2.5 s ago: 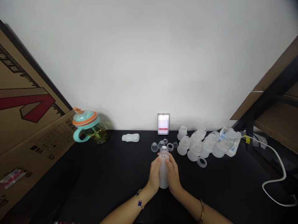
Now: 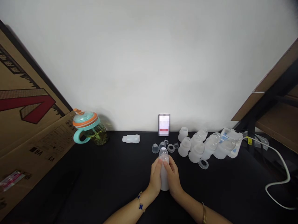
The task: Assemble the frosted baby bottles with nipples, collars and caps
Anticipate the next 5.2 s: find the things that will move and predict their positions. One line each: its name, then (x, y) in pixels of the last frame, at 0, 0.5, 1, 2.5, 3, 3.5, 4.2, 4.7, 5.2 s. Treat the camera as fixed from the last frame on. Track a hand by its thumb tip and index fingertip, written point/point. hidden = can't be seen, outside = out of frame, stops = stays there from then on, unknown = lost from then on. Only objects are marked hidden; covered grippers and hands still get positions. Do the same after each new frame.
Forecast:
right hand: (163, 160)/(161, 159) (163, 160)/(160, 157) (163, 160)/(160, 155) (158, 163)/(161, 153) (159, 162)/(160, 155) (160, 162)/(160, 156) (158, 162)/(161, 152) (159, 161)/(161, 153) (161, 160)/(161, 154)

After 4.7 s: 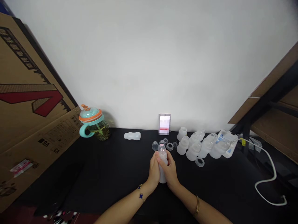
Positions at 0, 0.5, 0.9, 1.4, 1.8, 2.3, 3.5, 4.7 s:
right hand: (158, 157)/(160, 150) (161, 156)/(160, 151) (167, 152)/(161, 158) (167, 151)/(161, 158) (167, 152)/(162, 158) (167, 151)/(162, 157) (156, 163)/(162, 147) (157, 163)/(162, 154)

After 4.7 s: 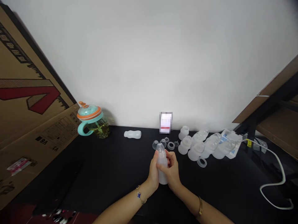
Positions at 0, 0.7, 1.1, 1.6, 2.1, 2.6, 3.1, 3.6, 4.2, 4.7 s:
frosted baby bottle with clear cap: (162, 163) (161, 163) (162, 163) (162, 163) (162, 163) (163, 160) (163, 160) (163, 160) (195, 162) (240, 162)
left hand: (157, 150)/(167, 158) (159, 151)/(166, 157) (159, 151)/(166, 158) (157, 149)/(165, 158) (156, 149)/(166, 160) (158, 146)/(165, 150) (160, 146)/(165, 148) (163, 151)/(166, 149) (154, 144)/(165, 153) (154, 146)/(163, 153)
right hand: (158, 164)/(163, 154) (158, 167)/(162, 148) (159, 166)/(163, 150) (158, 165)/(164, 150) (158, 165)/(164, 151) (168, 151)/(165, 148) (168, 150)/(166, 147) (166, 153)/(165, 147) (196, 162)/(206, 155) (241, 152)/(261, 155)

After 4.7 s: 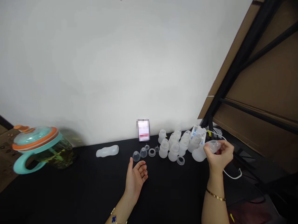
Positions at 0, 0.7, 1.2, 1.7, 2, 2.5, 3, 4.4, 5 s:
frosted baby bottle with clear cap: (205, 151) (198, 149) (192, 150) stops
frosted collar ring: (152, 152) (152, 152) (152, 152) (152, 152) (152, 152) (152, 152) (152, 152) (147, 165) (147, 164)
left hand: (133, 158)/(144, 162) (136, 158)/(146, 163) (137, 157)/(146, 163) (138, 156)/(147, 164) (146, 160)/(146, 164) (146, 168)/(148, 169) (148, 168)/(147, 167) stops
right hand: (205, 143)/(217, 141) (201, 147)/(201, 141) (194, 145)/(192, 141) (207, 150)/(200, 147) (154, 160)/(149, 158) (147, 169)/(145, 169) (151, 165)/(145, 164) (152, 159)/(153, 147) (152, 157)/(152, 147)

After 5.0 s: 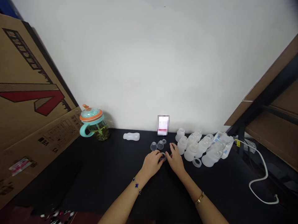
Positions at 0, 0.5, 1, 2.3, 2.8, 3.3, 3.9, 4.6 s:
frosted collar ring: (163, 156) (163, 157) (162, 157) (161, 157) (161, 156) (161, 156) (160, 152) (156, 148)
clear silicone nipple: (173, 146) (172, 145) (172, 144) (164, 151) (164, 153) (165, 152) stops
left hand: (163, 159)/(163, 157) (163, 159)/(163, 156) (163, 159)/(163, 156) (162, 159)/(160, 158) (161, 159)/(162, 153) (162, 157)/(164, 151) (161, 154)/(162, 148) (158, 150)/(157, 143)
right hand: (167, 152)/(168, 142) (167, 152)/(166, 145) (167, 151)/(166, 145) (167, 151)/(164, 148) (168, 153)/(165, 147) (166, 155)/(163, 149) (164, 155)/(163, 148) (165, 151)/(165, 147)

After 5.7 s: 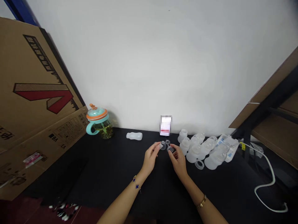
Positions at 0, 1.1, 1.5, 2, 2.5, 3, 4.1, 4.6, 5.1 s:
frosted collar ring: (161, 145) (155, 147) (158, 147) (159, 147) (159, 146) (161, 150) (163, 155) stops
clear silicone nipple: (170, 149) (171, 152) (170, 157) (168, 151) (164, 151) (164, 155) stops
left hand: (159, 147)/(161, 143) (152, 141)/(160, 143) (156, 144)/(159, 144) (158, 145)/(160, 144) (158, 145)/(159, 142) (164, 152)/(163, 146) (165, 158)/(165, 148) stops
right hand: (170, 150)/(170, 145) (169, 153)/(171, 154) (169, 153)/(171, 159) (170, 152)/(167, 150) (165, 152)/(165, 147) (168, 151)/(165, 151) stops

